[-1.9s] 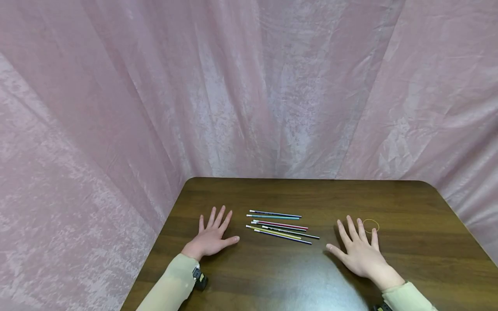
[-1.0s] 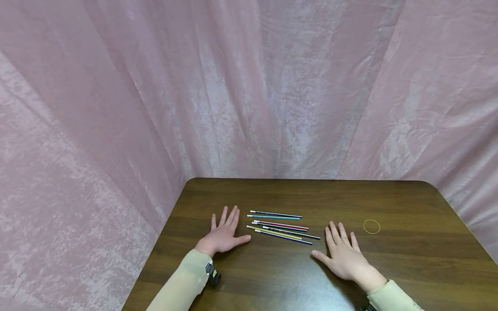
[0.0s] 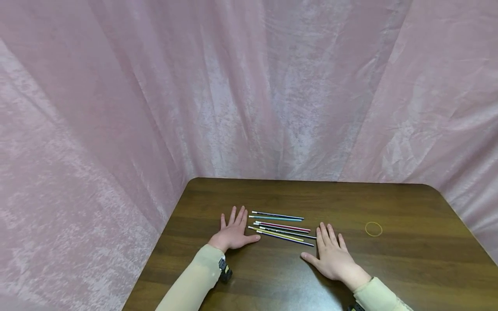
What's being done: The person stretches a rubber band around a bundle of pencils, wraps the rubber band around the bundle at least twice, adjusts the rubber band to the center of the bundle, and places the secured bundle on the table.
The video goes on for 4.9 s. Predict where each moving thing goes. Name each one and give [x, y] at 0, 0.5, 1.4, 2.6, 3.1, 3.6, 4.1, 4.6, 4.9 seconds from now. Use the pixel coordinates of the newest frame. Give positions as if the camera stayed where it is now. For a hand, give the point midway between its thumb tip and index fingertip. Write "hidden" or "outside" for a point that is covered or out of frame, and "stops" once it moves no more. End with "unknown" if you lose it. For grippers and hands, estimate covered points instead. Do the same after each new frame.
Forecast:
left hand: [251, 221] [253, 221] [252, 221] [254, 222] [253, 226] [252, 226] [253, 227] [259, 222] [267, 223]

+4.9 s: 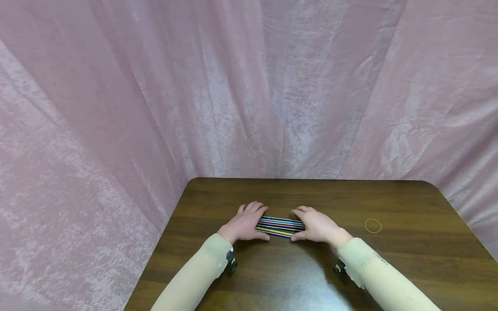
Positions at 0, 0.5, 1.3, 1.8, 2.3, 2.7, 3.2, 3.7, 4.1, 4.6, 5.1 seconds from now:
left hand: [267, 221] [268, 225] [267, 229] [267, 231] [267, 232] [267, 233] [267, 233] [267, 235] [268, 235] [270, 229] [271, 226]
right hand: [288, 224] [286, 228] [286, 232] [286, 232] [286, 235] [286, 236] [286, 237] [287, 239] [287, 238] [288, 230] [289, 227]

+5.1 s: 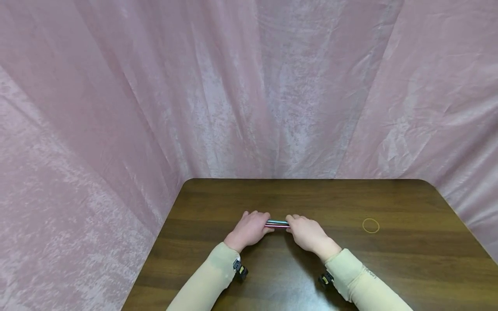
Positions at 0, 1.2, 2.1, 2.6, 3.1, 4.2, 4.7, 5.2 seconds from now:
left hand: [268, 227] [265, 212] [263, 216] stops
right hand: [286, 228] [288, 217] [292, 218] [302, 212] [297, 217] stops

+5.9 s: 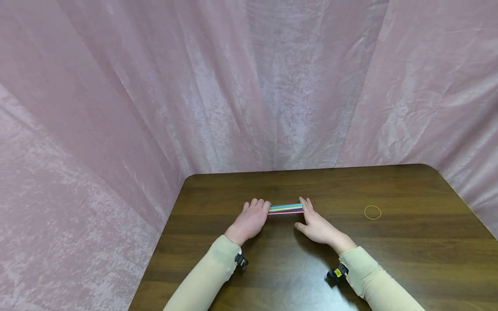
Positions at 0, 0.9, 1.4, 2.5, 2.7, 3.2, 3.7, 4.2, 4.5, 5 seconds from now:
bundle of colored pencils: [279, 210] [279, 210] [274, 210] [270, 212] [270, 215] [270, 215] [270, 217] [271, 215] [273, 216] [282, 217]
yellow rubber band: [373, 213] [373, 213] [373, 213] [373, 213] [372, 214] [372, 214] [370, 213] [364, 212] [357, 213] [333, 213]
left hand: [263, 210] [262, 210] [259, 212] [257, 216] [256, 217] [256, 217] [257, 217] [257, 217] [260, 218] [268, 219]
right hand: [296, 209] [297, 210] [313, 206] [367, 218] [370, 221] [371, 220] [367, 217] [362, 213] [355, 212] [330, 209]

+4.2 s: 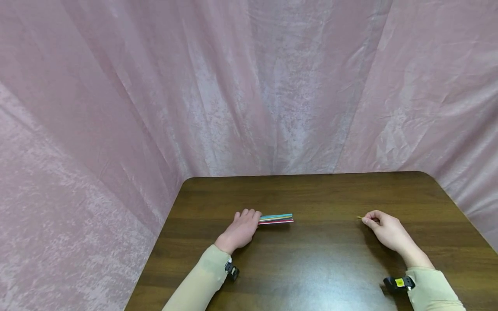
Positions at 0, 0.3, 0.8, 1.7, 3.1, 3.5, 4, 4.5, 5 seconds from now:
bundle of colored pencils: [269, 219] [271, 220] [280, 221] [283, 220] [288, 212] [278, 205] [271, 197] [275, 195] [278, 203]
yellow rubber band: [362, 218] [355, 219] [332, 218] [305, 217] [283, 219] [277, 217] [276, 209] [272, 210] [280, 209]
left hand: [256, 221] [258, 222] [267, 223] [266, 222] [271, 220] [264, 214] [259, 208] [260, 202] [261, 208]
right hand: [360, 219] [353, 218] [329, 214] [303, 212] [278, 231] [274, 237] [281, 204] [278, 211] [293, 200]

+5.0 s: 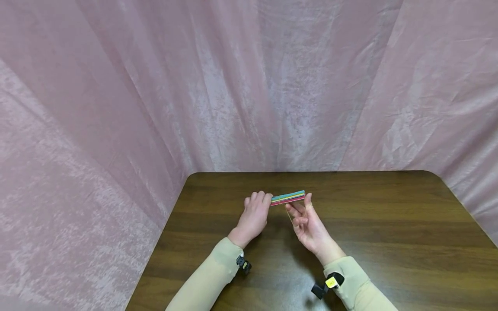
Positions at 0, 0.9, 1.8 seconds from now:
bundle of colored pencils: [282, 200] [280, 204] [281, 211]
right hand: [298, 197] [295, 196] [285, 208]

